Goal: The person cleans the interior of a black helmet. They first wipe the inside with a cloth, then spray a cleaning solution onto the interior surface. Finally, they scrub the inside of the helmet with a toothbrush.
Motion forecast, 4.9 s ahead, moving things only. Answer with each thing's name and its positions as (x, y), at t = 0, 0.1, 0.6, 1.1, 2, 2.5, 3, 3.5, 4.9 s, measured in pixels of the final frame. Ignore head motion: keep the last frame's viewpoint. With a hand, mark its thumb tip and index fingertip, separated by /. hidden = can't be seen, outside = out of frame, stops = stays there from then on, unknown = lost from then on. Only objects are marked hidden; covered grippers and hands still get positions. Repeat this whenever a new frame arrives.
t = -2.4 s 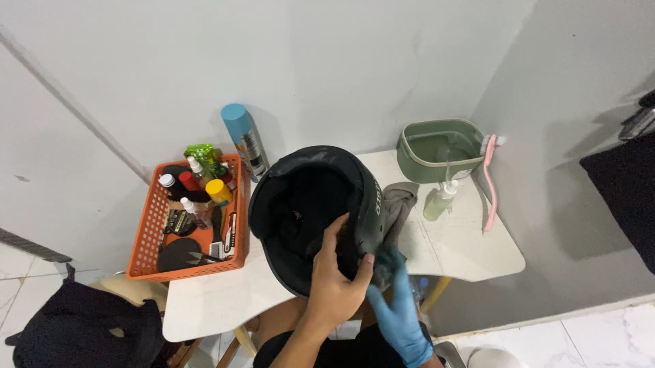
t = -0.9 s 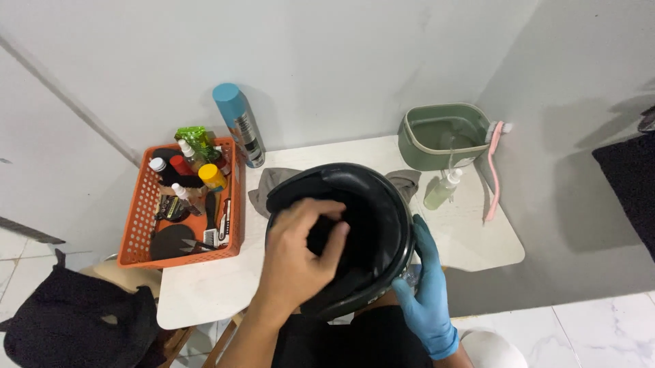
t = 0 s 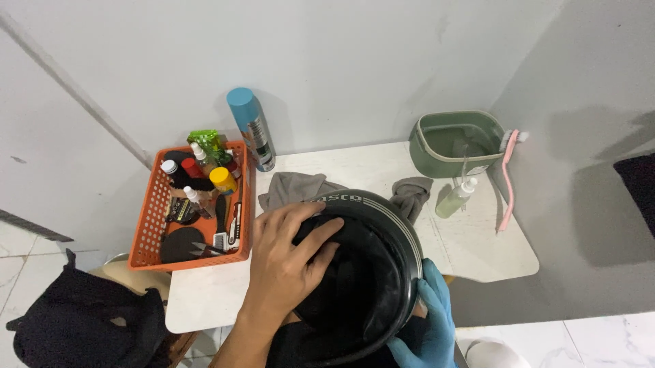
black helmet: (346, 276) (345, 278) (336, 280) (339, 281) (338, 285) (336, 287) (339, 286) (343, 280) (333, 247)
left hand: (335, 238)/(339, 223) (328, 241)/(336, 227) (334, 254)/(351, 237) (335, 259)/(355, 245) (336, 271)/(333, 252) (336, 269)/(332, 254) (347, 266)/(340, 250) (348, 258)/(341, 243) (315, 186)/(326, 169)
right hand: (384, 330)/(422, 279) (386, 334)/(421, 283) (380, 337)/(409, 294) (384, 347)/(411, 295) (383, 344)/(412, 295) (415, 308)/(411, 285) (380, 241)/(376, 223) (380, 231)/(373, 221) (352, 190)/(347, 169)

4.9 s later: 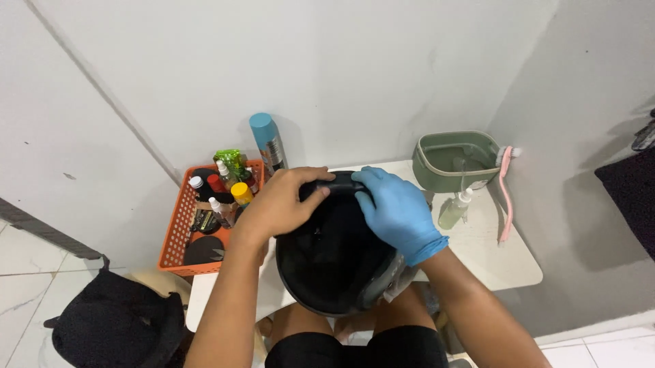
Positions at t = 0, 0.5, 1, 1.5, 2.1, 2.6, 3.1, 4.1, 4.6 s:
left hand: (323, 188)/(333, 174) (322, 183)/(329, 165) (321, 185)/(323, 162) (318, 183)/(324, 169) (320, 186)/(327, 174) (322, 193)/(329, 179) (329, 197)/(331, 178) (329, 192)/(329, 181) (324, 192)/(323, 183)
right hand: (356, 194)/(352, 178) (357, 181)/(349, 155) (342, 181)/(334, 169) (342, 180)/(337, 173) (347, 185)/(340, 177) (348, 188)/(338, 180) (346, 191)/(337, 186) (352, 193)/(355, 178) (348, 195)/(349, 180)

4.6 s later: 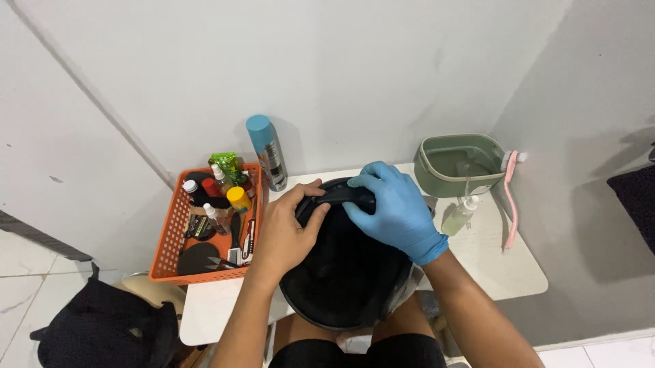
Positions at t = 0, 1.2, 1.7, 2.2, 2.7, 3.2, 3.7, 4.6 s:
left hand: (326, 204)/(325, 194) (326, 206)/(324, 192) (329, 207)/(327, 197) (316, 212)/(325, 192) (339, 200)/(335, 183) (341, 198)/(334, 180) (332, 200)/(329, 193) (336, 208)/(331, 196)
right hand: (350, 205)/(352, 189) (358, 201)/(356, 188) (356, 210)/(353, 194) (350, 201)/(347, 189) (353, 197)/(350, 185) (357, 196)/(356, 173) (353, 198)/(351, 179) (354, 202)/(346, 183)

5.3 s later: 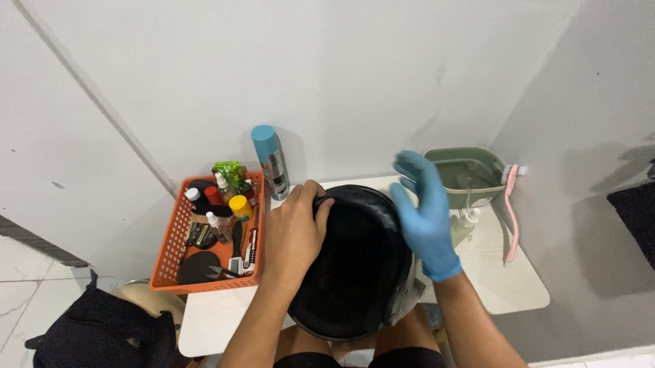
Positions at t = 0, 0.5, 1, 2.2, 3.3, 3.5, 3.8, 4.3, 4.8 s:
black helmet: (348, 263) (343, 256) (340, 254) (327, 242) (329, 226) (330, 222) stops
small clear spray bottle: (463, 227) (463, 227) (463, 227) (463, 227) (456, 232) (427, 268) (414, 267) (393, 250) (390, 245)
left hand: (330, 201)/(321, 196) (314, 197)/(303, 185) (307, 236)/(283, 200) (325, 224)/(351, 180) (353, 187)/(371, 161) (359, 184)/(374, 159) (355, 179)/(373, 174) (362, 185)/(377, 159) (368, 192)/(385, 165)
right hand: (392, 187)/(403, 154) (379, 263)/(396, 213) (379, 253)/(398, 206) (365, 256)/(372, 245) (452, 232)/(465, 215) (435, 257)/(456, 223) (413, 275)/(422, 242) (367, 266)/(389, 225) (372, 264)/(384, 229)

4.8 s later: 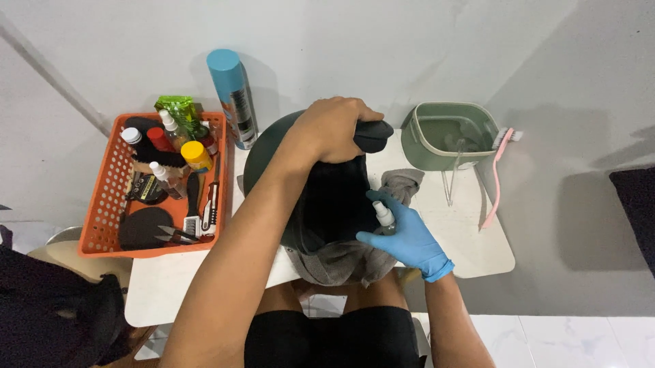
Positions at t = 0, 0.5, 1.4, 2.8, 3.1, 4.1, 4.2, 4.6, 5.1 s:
small clear spray bottle: (386, 221) (354, 249) (379, 240) (383, 234) (396, 255) (397, 249) (396, 250) (377, 268) (397, 244)
left hand: (360, 151)/(382, 119) (358, 151)/(381, 121) (350, 155)/(375, 125) (347, 165)/(385, 141) (356, 157)/(385, 140) (357, 161)/(390, 141) (355, 164)/(388, 142) (360, 167)/(394, 144) (365, 175)/(393, 145)
right hand: (356, 234)/(370, 192) (344, 245)/(340, 232) (359, 238)/(359, 225) (349, 241)/(361, 208) (392, 250)/(394, 225) (387, 254)/(391, 223) (385, 255)/(387, 225) (368, 268)/(366, 241) (388, 252)/(389, 219)

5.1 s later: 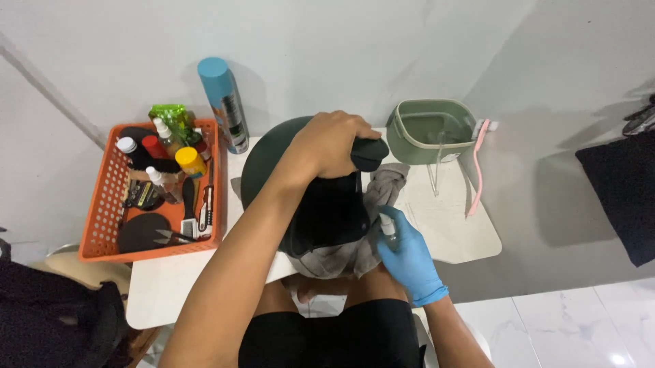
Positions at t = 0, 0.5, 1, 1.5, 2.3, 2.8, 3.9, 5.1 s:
small clear spray bottle: (389, 232) (415, 181) (431, 172) (426, 180) stops
clear toothbrush: (438, 165) (438, 165) (438, 165) (438, 165) (432, 137) (435, 133) (366, 224) (358, 227)
left hand: (353, 165)/(377, 136) (353, 164)/(373, 132) (356, 158)/(373, 127) (354, 155)/(373, 125) (355, 158)/(373, 127) (350, 161)/(365, 129) (351, 141)/(357, 124) (353, 128)/(353, 119)
right hand: (381, 240)/(380, 209) (408, 173)/(412, 160) (423, 163)/(427, 154) (455, 171)/(459, 161) (439, 135)/(441, 134) (449, 149)/(450, 138) (387, 228)/(375, 224) (378, 232)/(366, 228)

